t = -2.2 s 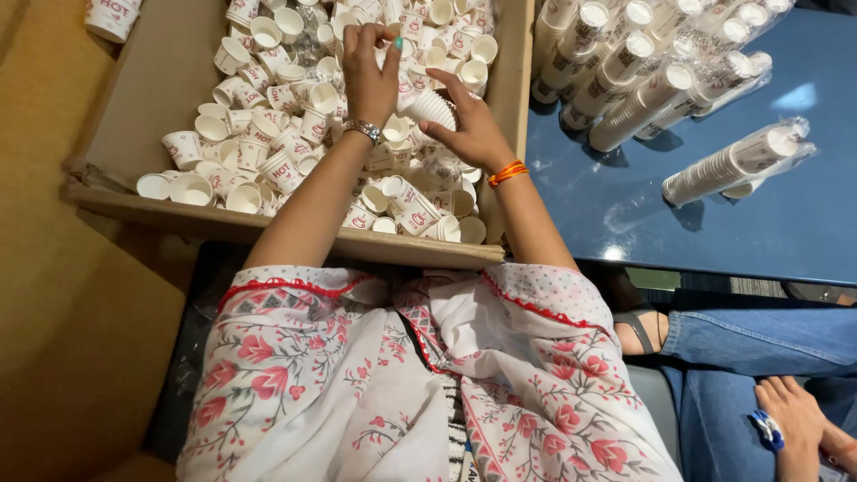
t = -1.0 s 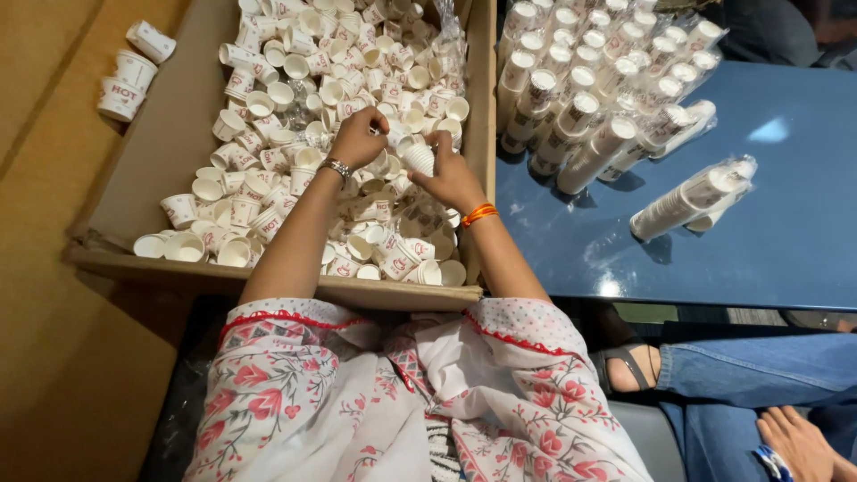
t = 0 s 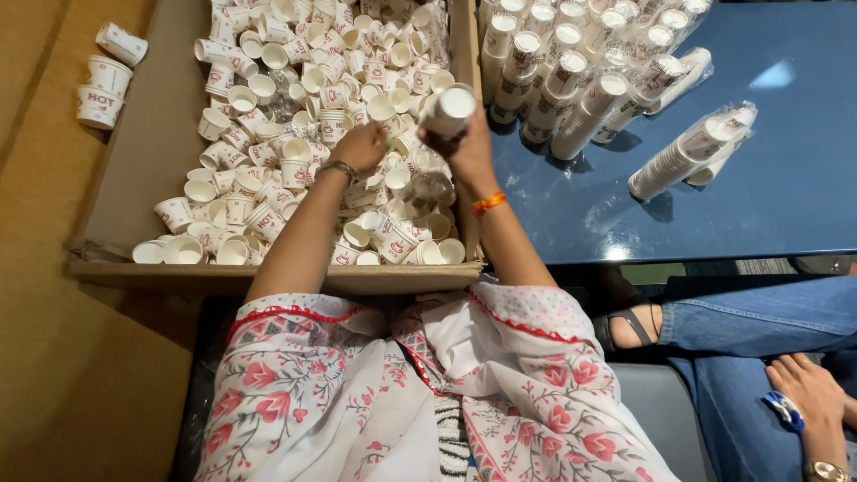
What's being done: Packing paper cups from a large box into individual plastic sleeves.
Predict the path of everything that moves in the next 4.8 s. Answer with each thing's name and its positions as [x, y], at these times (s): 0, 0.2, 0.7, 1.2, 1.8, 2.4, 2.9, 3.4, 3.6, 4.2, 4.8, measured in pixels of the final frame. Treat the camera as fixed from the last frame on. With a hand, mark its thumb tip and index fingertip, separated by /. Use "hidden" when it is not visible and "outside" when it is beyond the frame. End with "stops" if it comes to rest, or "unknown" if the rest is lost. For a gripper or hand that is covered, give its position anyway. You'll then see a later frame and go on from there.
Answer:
stack of white paper cups: [447, 116] [541, 154] [542, 165] [542, 165] [542, 165] [542, 165] [542, 165] [560, 160] [559, 160] [548, 167] [548, 167]
few nested white paper cups: hidden hidden hidden [417, 128] [427, 129] [413, 149] [439, 151] [591, 139] [587, 137] hidden hidden
left hand: [388, 144]/[382, 137] [380, 158]/[374, 145] [374, 163]/[367, 141] [409, 128]/[414, 135] [390, 121]/[400, 83] [410, 137]/[429, 110] [415, 125]/[421, 101] [380, 194]/[388, 172] [382, 173]/[385, 163] [402, 156]/[420, 125] [397, 157]/[418, 133]
right hand: [415, 134]/[442, 98] [506, 160]/[535, 145] [532, 182]/[550, 180] [408, 144]/[414, 107] [414, 145]/[432, 114] [402, 182]/[412, 151] [420, 161]/[427, 141] [566, 137]/[594, 123] [559, 140]/[588, 126] [566, 180]/[592, 173] [489, 180]/[494, 173]

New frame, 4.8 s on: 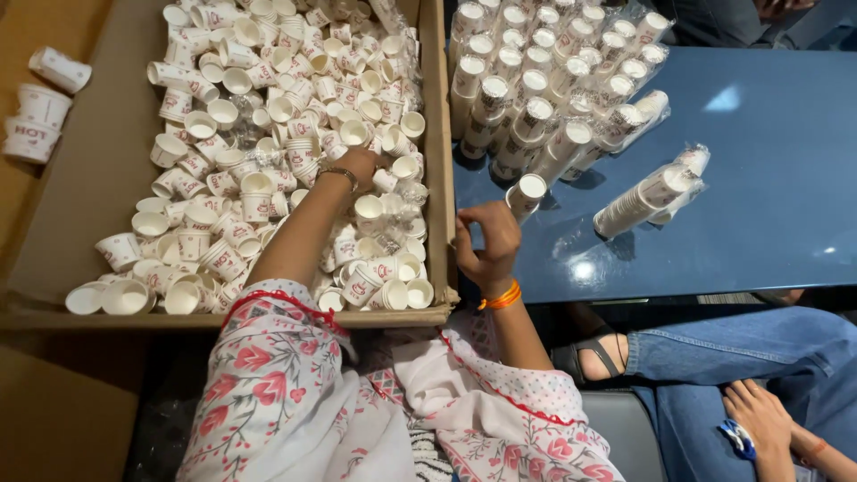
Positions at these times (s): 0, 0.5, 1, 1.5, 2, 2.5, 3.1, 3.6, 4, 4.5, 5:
clear plastic sleeve: hidden hidden hidden [409, 205] [409, 205] [409, 205] [409, 205] [382, 194] [394, 177] [420, 187] [396, 183]
white paper cup with red print: hidden [364, 156] [403, 151] [554, 169] hidden hidden hidden hidden hidden hidden hidden
white paper cup with red print: hidden hidden hidden hidden [402, 193] [562, 162] hidden hidden hidden hidden hidden
left hand: [371, 188]/[392, 164] [367, 172]/[362, 134] [375, 146]/[390, 134] [404, 229]/[410, 215] [400, 186]/[408, 162] [383, 228]/[391, 193] [362, 221]/[369, 197] [364, 200]/[373, 194] [379, 161]/[381, 132] [371, 173]/[366, 182] [347, 151]/[344, 116]
right hand: [464, 218]/[468, 212] [360, 164]/[358, 133] [384, 158]/[413, 113] [532, 168]/[568, 154] [413, 212]/[435, 171] [557, 161]/[573, 144] [444, 186]/[454, 166] [384, 214]/[385, 193] [394, 185]/[393, 172] [477, 169]/[460, 169] [461, 174]/[470, 173]

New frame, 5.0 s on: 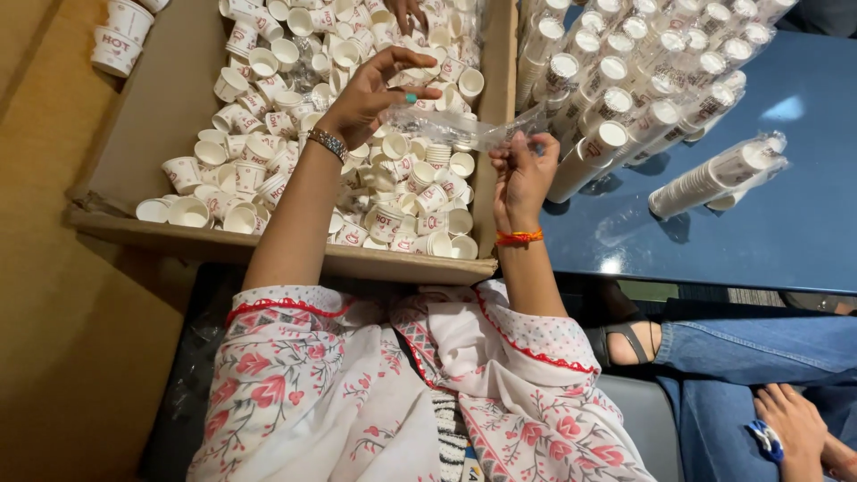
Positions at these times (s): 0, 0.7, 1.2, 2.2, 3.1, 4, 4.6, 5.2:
clear plastic sleeve: [462, 130] [468, 119] [432, 98] [572, 172] [679, 184] [610, 232] [705, 157] [664, 106]
left hand: [410, 94]/[411, 56] [415, 106]/[418, 89] [366, 53]/[372, 50] [569, 107]/[573, 100] [594, 109]/[599, 116] [607, 150]/[582, 158] [606, 89]/[601, 104] [576, 119]/[566, 124]
right hand: [521, 134]/[530, 134] [506, 140]/[504, 115] [460, 153]/[461, 128] [647, 168]/[647, 159] [626, 129]/[642, 118] [617, 140]/[637, 117] [638, 141]/[648, 121] [614, 141]/[619, 127]

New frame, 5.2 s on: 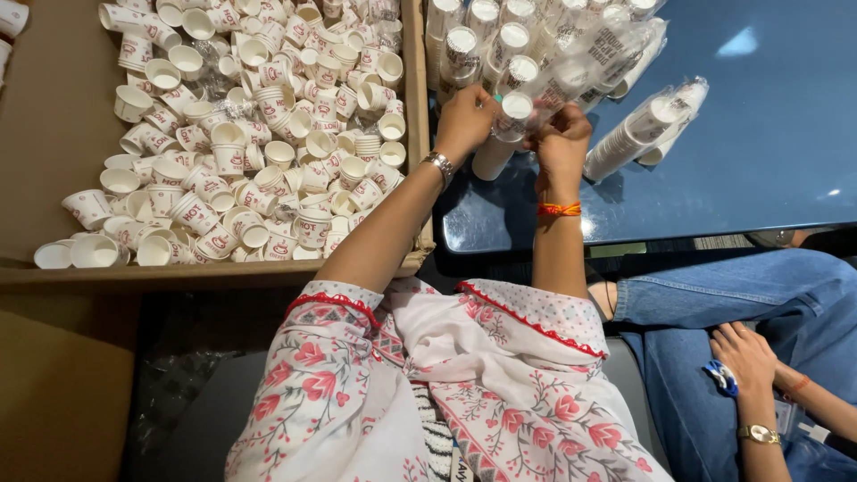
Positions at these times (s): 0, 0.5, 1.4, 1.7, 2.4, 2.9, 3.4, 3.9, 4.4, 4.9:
stack of white paper cups: [502, 137] [502, 137] [481, 118] [322, 117] [323, 177] [303, 221] [322, 160] [318, 146] [509, 137] [494, 141]
clear plastic sleeve: [569, 78] [541, 86] [511, 119] [355, 114] [346, 179] [315, 224] [330, 159] [324, 150] [512, 134] [495, 138]
left hand: [496, 100]/[488, 106] [471, 120]/[469, 128] [452, 64]/[449, 78] [290, 38]/[286, 53] [332, 78]/[317, 90] [329, 83]/[304, 118] [364, 123]/[352, 96] [310, 75]/[320, 93] [382, 151]/[379, 160] [356, 191]/[352, 175]
right hand: [534, 117]/[537, 103] [526, 131]/[536, 110] [482, 110]/[496, 91] [361, 82]/[356, 72] [352, 103]/[342, 109] [312, 141]/[308, 157] [373, 100]/[365, 112] [335, 152]/[311, 93] [477, 154]/[508, 144] [343, 157]/[355, 147]

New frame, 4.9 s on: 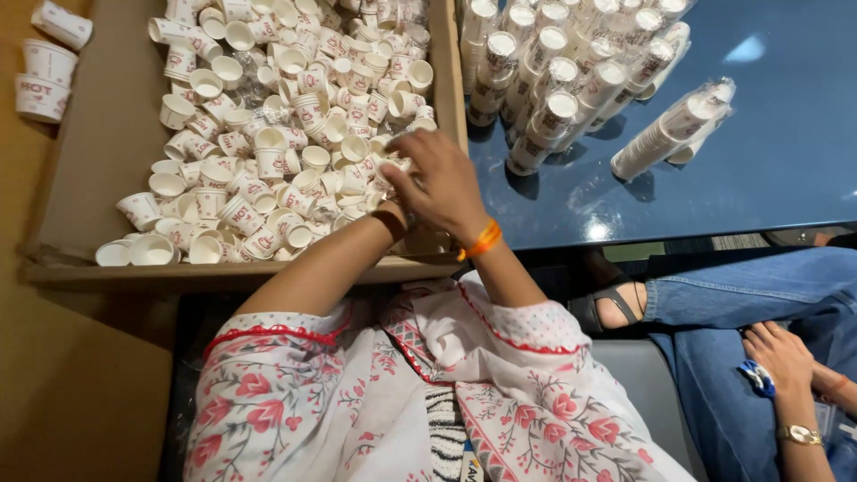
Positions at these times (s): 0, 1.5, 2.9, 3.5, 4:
left hand: [393, 192]/[389, 177] outside [339, 296]/[354, 272] [283, 140]/[279, 125] [295, 152]/[288, 132]
right hand: [393, 161]/[403, 151] [380, 167]/[380, 167] [346, 471]/[300, 462] [311, 225]/[294, 226] [339, 172]/[324, 144]

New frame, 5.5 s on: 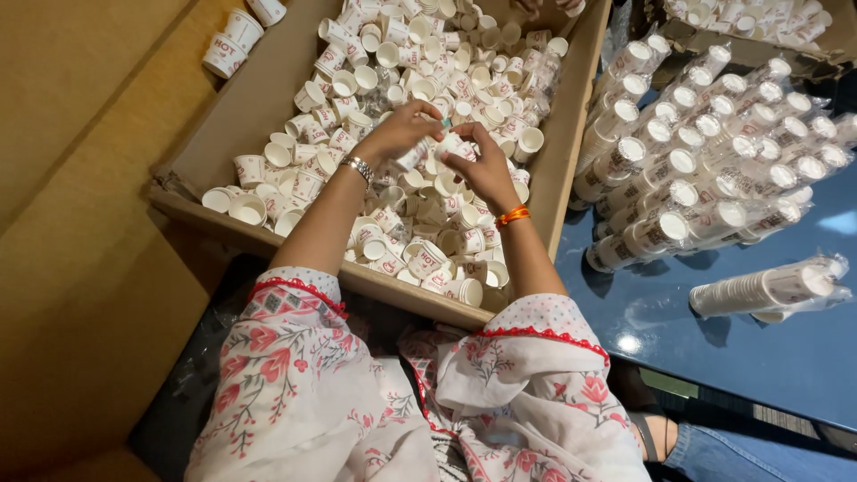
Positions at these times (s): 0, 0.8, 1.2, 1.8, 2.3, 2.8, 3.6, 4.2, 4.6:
short stack of white paper cups: [455, 149] [452, 145] [468, 151] [460, 142] [508, 124] [480, 140] [499, 124] [500, 122] [451, 142]
left hand: [442, 130]/[442, 125] [452, 99]/[452, 102] [424, 172]/[429, 165] [451, 146]/[452, 128] [486, 206]/[489, 195] [451, 106]/[450, 99] [470, 119]/[471, 109] [452, 122]/[437, 106] [437, 108]/[437, 114]
right hand: [442, 158]/[447, 134] [437, 158]/[450, 119] [458, 159]/[477, 133] [452, 160]/[473, 114] [493, 131]/[523, 94] [472, 157]/[487, 108] [479, 146]/[509, 89] [479, 139]/[520, 91] [450, 171]/[463, 127]

